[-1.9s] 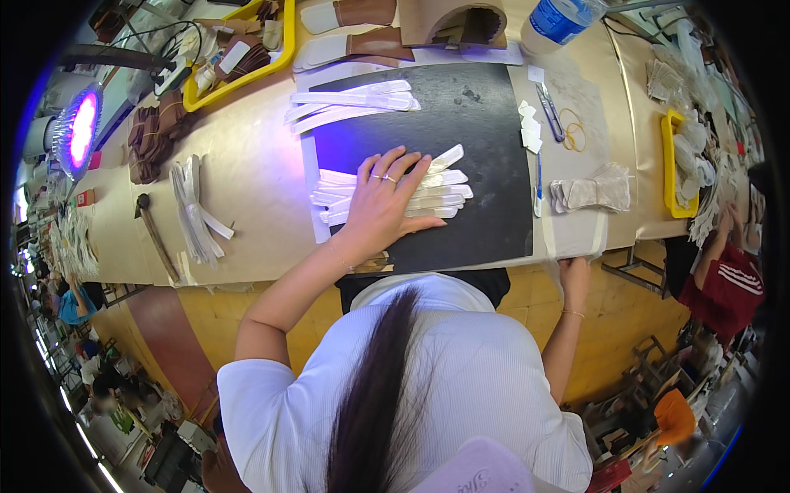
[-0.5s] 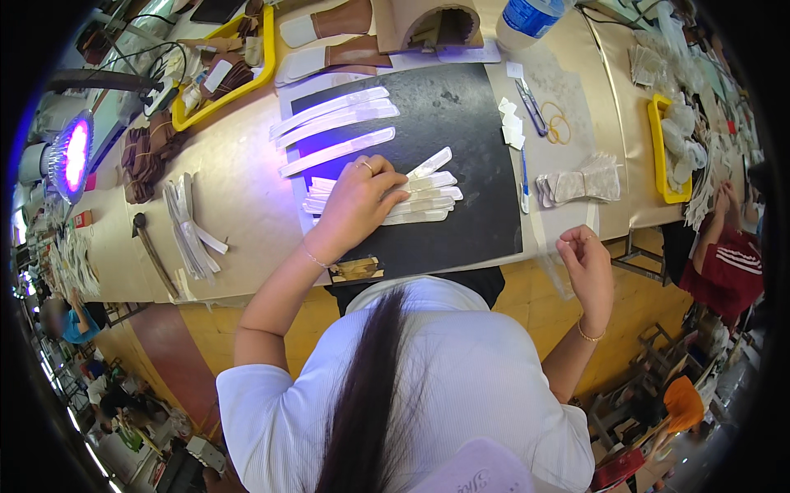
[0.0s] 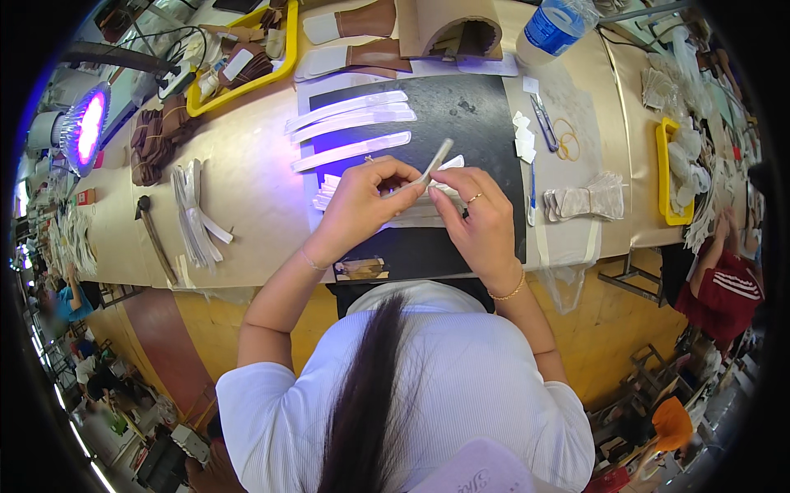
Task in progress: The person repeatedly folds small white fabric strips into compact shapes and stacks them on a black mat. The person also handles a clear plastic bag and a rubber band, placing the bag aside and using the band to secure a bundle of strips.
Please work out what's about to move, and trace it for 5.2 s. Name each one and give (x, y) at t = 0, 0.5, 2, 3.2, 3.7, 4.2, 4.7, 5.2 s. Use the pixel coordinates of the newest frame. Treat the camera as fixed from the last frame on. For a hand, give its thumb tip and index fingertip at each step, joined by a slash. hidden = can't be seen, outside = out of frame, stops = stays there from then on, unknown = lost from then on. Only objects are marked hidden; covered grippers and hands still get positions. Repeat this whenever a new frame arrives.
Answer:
white fabric strip: (417, 182) (432, 180) (334, 118) stops
white fabric strip: hidden hidden (423, 170) (424, 178) (349, 110) hidden hidden hidden
white fabric strip: hidden hidden hidden hidden hidden hidden (406, 197) (440, 182)
left hand: (419, 187)/(417, 181) (427, 191)/(425, 179) (425, 175)/(423, 169) (425, 182)/(423, 179) (340, 127)/(351, 115) (401, 200)/(400, 178) (411, 217)/(407, 207) (435, 192)/(432, 186)
right hand: (437, 191)/(438, 174) (445, 188)/(444, 176) (437, 176)/(442, 172) (477, 163)/(478, 162) (504, 161)/(506, 160) (500, 182)/(501, 181) (475, 197)/(477, 198) (451, 191)/(458, 185)

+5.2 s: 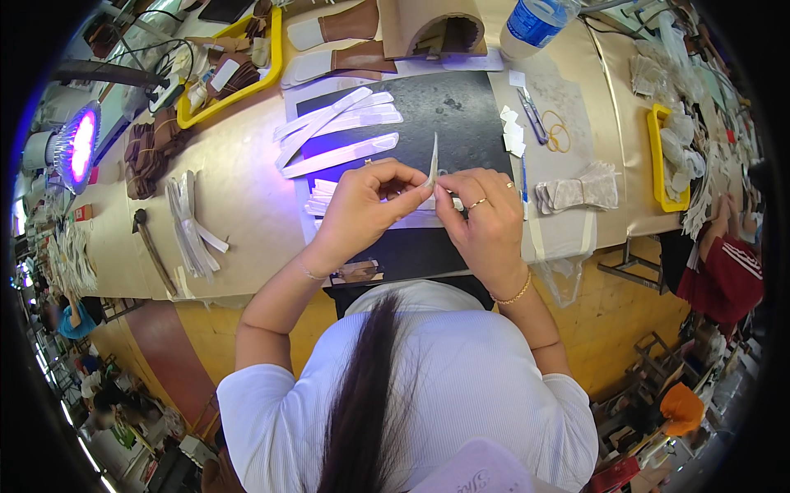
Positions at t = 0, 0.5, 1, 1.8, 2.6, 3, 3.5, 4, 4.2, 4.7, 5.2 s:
white fabric strip: (428, 181) (426, 177) (429, 182) (421, 189) (424, 182) (425, 180) (415, 183) (344, 168) (332, 153) (332, 122) hidden
small clear plastic film: hidden hidden hidden hidden hidden hidden hidden (512, 163) (502, 168) (498, 171) (418, 147)
left hand: (424, 191)/(422, 185) (423, 190)/(420, 182) (425, 197)/(421, 189) (421, 195)/(424, 186) (421, 194)/(424, 180) (422, 190)/(425, 175) (424, 186)/(420, 179) (351, 164)/(349, 167) (342, 148)/(340, 152) (344, 120)/(341, 115) (359, 150)/(354, 135)
right hand: (440, 189)/(446, 183) (438, 190)/(441, 179) (442, 193)/(444, 188) (440, 191)/(442, 187) (435, 185)/(442, 183) (436, 181)/(440, 180) (435, 185)/(440, 184) (518, 171)/(520, 171) (511, 177)/(514, 176) (504, 177)/(506, 176) (420, 149)/(425, 148)

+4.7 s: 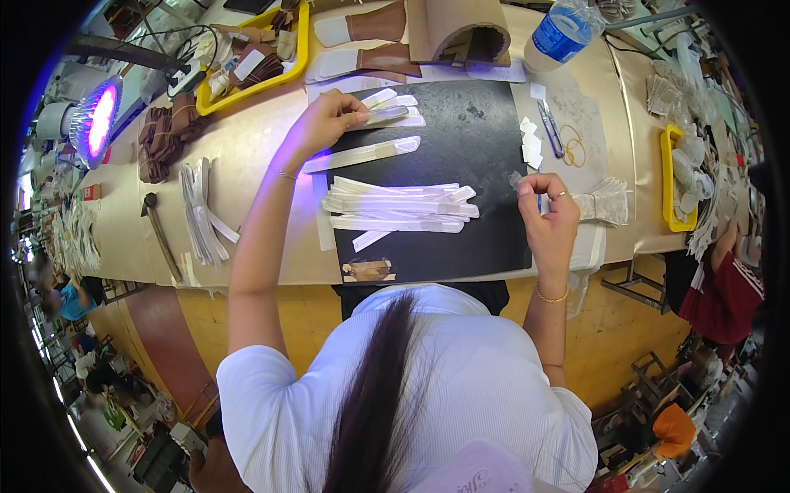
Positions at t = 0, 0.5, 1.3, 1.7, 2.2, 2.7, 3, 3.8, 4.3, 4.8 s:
white fabric strip: hidden hidden hidden hidden (405, 207) (423, 219) (431, 194) (448, 198) (350, 114) (349, 120)
small clear plastic film: (516, 181) (439, 151) (404, 144) (559, 209) hidden hidden hidden hidden hidden hidden
left hand: (366, 119)/(363, 114) (380, 150)/(376, 134) (389, 159)/(387, 150) (392, 171)/(387, 160) (411, 222)/(411, 203) (423, 221)/(421, 212) (433, 196)/(435, 186) (437, 207)/(442, 192) (359, 120)/(351, 101) (437, 225)/(434, 203)
right hand: (521, 187)/(523, 186) (441, 154)/(447, 153) (410, 150)/(417, 145) (565, 206)/(570, 203) (571, 269)/(567, 271) (577, 278)/(580, 285) (541, 230)/(547, 219) (479, 191)/(484, 188) (509, 188)/(513, 185) (471, 208)/(476, 206)

